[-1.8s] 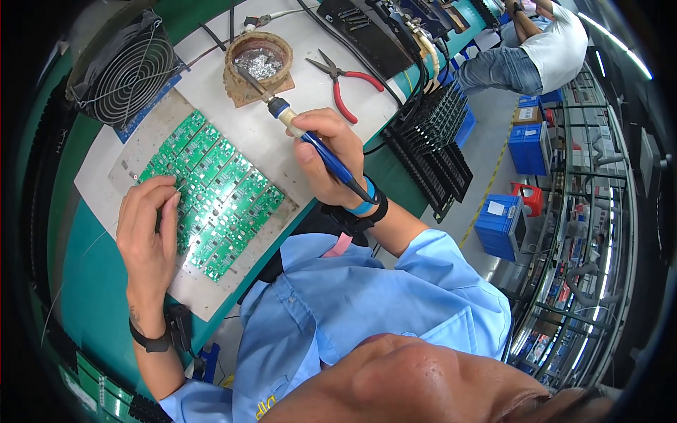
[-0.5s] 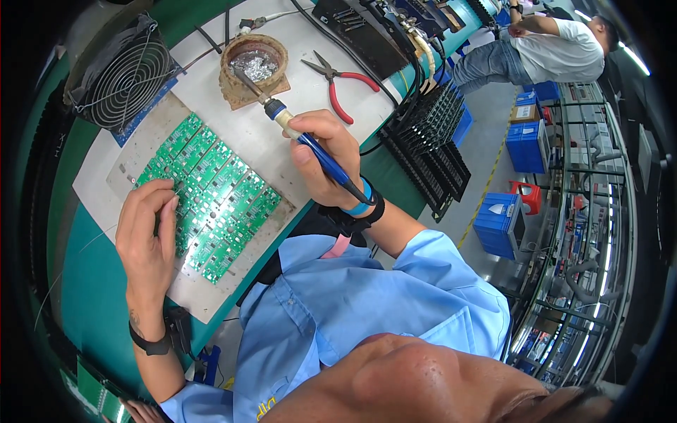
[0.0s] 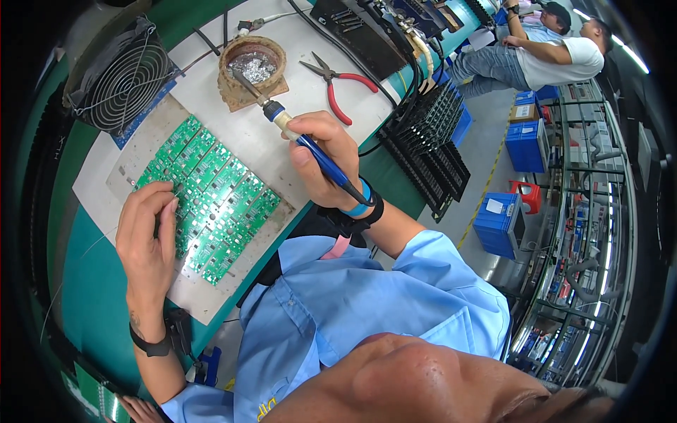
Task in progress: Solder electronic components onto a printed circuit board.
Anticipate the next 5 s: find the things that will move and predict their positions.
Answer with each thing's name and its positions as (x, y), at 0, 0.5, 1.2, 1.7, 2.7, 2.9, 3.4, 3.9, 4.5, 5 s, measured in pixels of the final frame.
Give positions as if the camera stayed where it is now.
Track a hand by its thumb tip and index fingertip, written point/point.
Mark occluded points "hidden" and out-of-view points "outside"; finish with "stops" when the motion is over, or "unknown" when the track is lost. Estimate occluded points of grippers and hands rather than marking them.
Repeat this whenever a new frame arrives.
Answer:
blue-handled soldering iron: (303, 139) (303, 139) (307, 137) (332, 122) (282, 204) (279, 204) (275, 204) (276, 204) (278, 203) (292, 190)
thin solder wire: (91, 246) (91, 247) (89, 252) (84, 264) (88, 251) (89, 252) (89, 251) (88, 251) (89, 253) hidden
left hand: (169, 203)/(166, 197) (167, 201)/(166, 195) (161, 201)/(160, 197) (168, 201)/(160, 194) (177, 216)/(172, 214) (181, 216)/(177, 214) (181, 216)/(177, 214) (181, 215)/(177, 212) (179, 212)/(174, 207) (59, 197)/(60, 202)
right hand: (294, 150)/(291, 125) (294, 150)/(293, 124) (296, 148)/(295, 122) (340, 148)/(337, 113) (288, 210)/(292, 191) (284, 210)/(291, 191) (279, 209)/(283, 193) unknown

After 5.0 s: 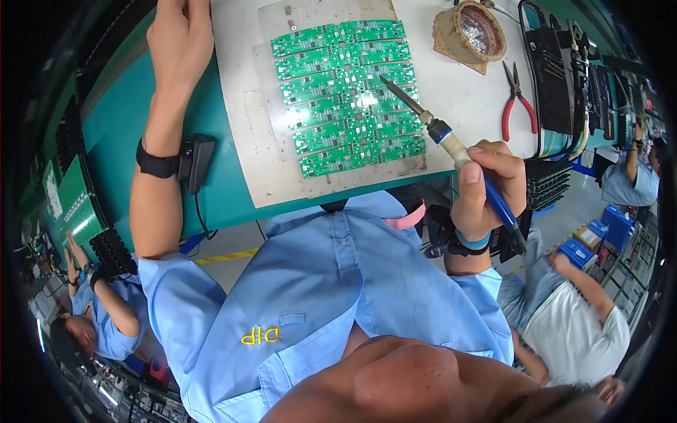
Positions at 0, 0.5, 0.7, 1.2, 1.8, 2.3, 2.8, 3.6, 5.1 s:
blue-handled soldering iron: (459, 153) (459, 153) (465, 147) (444, 145) (431, 141) (428, 142) (426, 142) (428, 145) (507, 121)
thin solder wire: hidden hidden hidden (199, 43) (221, 42) (219, 46) (217, 46) (212, 58) (185, 65)
left hand: outside outside (301, 36)/(299, 23) (327, 77)/(323, 73) (327, 83)/(322, 81) (329, 83)/(322, 81) (331, 82)/(324, 78) (334, 84)/(328, 80) (316, 47)/(311, 45)
right hand: (465, 164)/(473, 151) (464, 167)/(472, 152) (470, 160)/(484, 149) (446, 158)/(464, 147) (425, 152)/(447, 144) (421, 152)/(440, 144) (421, 151)/(440, 143) (426, 157)/(445, 148) (504, 137)/(512, 112)

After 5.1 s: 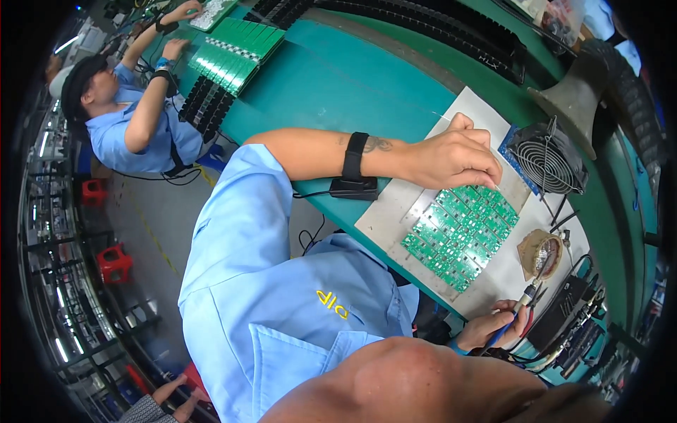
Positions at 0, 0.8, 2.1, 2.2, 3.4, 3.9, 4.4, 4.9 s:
blue-handled soldering iron: (518, 308) (524, 325) (530, 320) (529, 320) (544, 299) (544, 295) (531, 311) (519, 321)
thin solder wire: (428, 111) hidden (428, 73) (427, 73) (441, 75) (448, 81) (448, 74) (448, 86)
left hand: (487, 191)/(486, 187) (510, 183)/(520, 171) (495, 191)/(491, 187) (493, 192)/(490, 187) (498, 191)/(496, 189) (503, 193)/(499, 190) (495, 200)/(494, 195) (490, 191)/(492, 183)
right hand: (510, 314)/(525, 305) (533, 318)/(544, 309) (526, 331)/(538, 321) (526, 330)/(538, 320) (527, 323)/(541, 310) (529, 326)/(542, 310) (527, 322)/(540, 309) (509, 323)/(524, 313)

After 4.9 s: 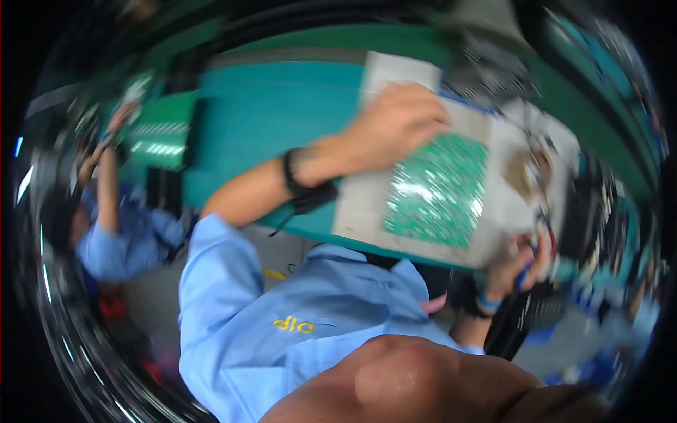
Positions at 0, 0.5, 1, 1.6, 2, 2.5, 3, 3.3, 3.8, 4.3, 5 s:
blue-handled soldering iron: (537, 241) (530, 240) (517, 239) (500, 229) (502, 237) (491, 241) (482, 234) (480, 231) stops
thin solder wire: (353, 61) (354, 74) hidden hidden hidden (365, 75) (369, 81) (370, 82) (369, 85) (367, 88) (365, 90)
left hand: (438, 133)/(436, 125) (439, 149)/(440, 141) (429, 149)/(428, 145) (421, 141)/(419, 138) (425, 143)/(424, 139) (424, 158)/(425, 155) (424, 159)/(427, 157) (424, 159)/(427, 158) (424, 159)/(427, 158) (425, 160)/(427, 158) (429, 163)/(429, 159)
right hand: (528, 248)/(539, 231) (522, 249)/(536, 238) (515, 248)/(524, 234) (491, 229)/(507, 223) (495, 241)/(510, 228) (489, 248)/(501, 241) (479, 237)/(490, 233) (478, 232)/(489, 227) (476, 230)/(487, 226) stops

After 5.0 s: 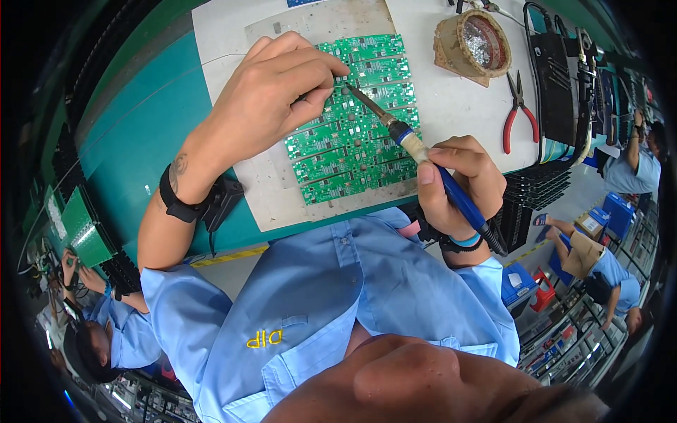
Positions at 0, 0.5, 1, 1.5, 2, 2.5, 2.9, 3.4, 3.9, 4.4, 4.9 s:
blue-handled soldering iron: (423, 158) (426, 160) (499, 128) (495, 118) (496, 110) (492, 103) (490, 100) (498, 104) (495, 104) (496, 107) (490, 128)
left hand: (323, 93)/(321, 89) (324, 95)/(321, 91) (291, 42)/(295, 37) (309, 34)/(301, 18) (304, 18)/(291, 5) (312, 23)/(297, 8) (305, 15)/(294, 4) (311, 13)/outside (305, 15)/(295, 3) (274, 42)/(301, 21) (297, 34)/(296, 28)
right hand: (419, 162)/(436, 153) (423, 168)/(438, 156) (485, 116)/(506, 107) (485, 110)/(503, 106) (487, 103)/(502, 96) (480, 95)/(496, 89) (478, 92)/(495, 87) (487, 96)/(504, 89) (481, 95)/(501, 91) (484, 101)/(504, 98) (490, 131)/(505, 119)

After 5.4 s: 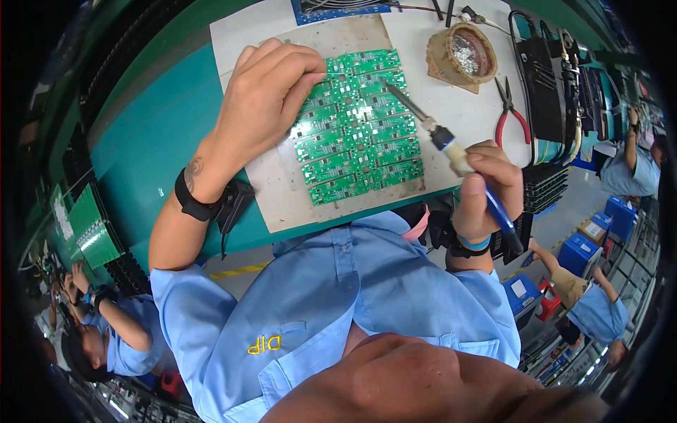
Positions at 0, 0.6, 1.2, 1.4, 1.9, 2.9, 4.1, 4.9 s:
blue-handled soldering iron: (460, 161) (429, 150) (420, 147) (419, 146) (416, 147) (418, 147) (425, 130) (421, 131)
left hand: (313, 77)/(314, 73) (316, 95)/(316, 94) (317, 97)/(315, 98) (315, 98)/(315, 98) (322, 97)/(320, 96) (326, 97)/(326, 93) (321, 85)/(324, 77) (321, 91)/(325, 82)
right hand: (468, 172)/(477, 154) (429, 158)/(439, 145) (410, 153)/(426, 137) (410, 152)/(426, 136) (414, 151)/(424, 141) (418, 152)/(428, 139) (415, 140)/(432, 125) (412, 141)/(428, 124)

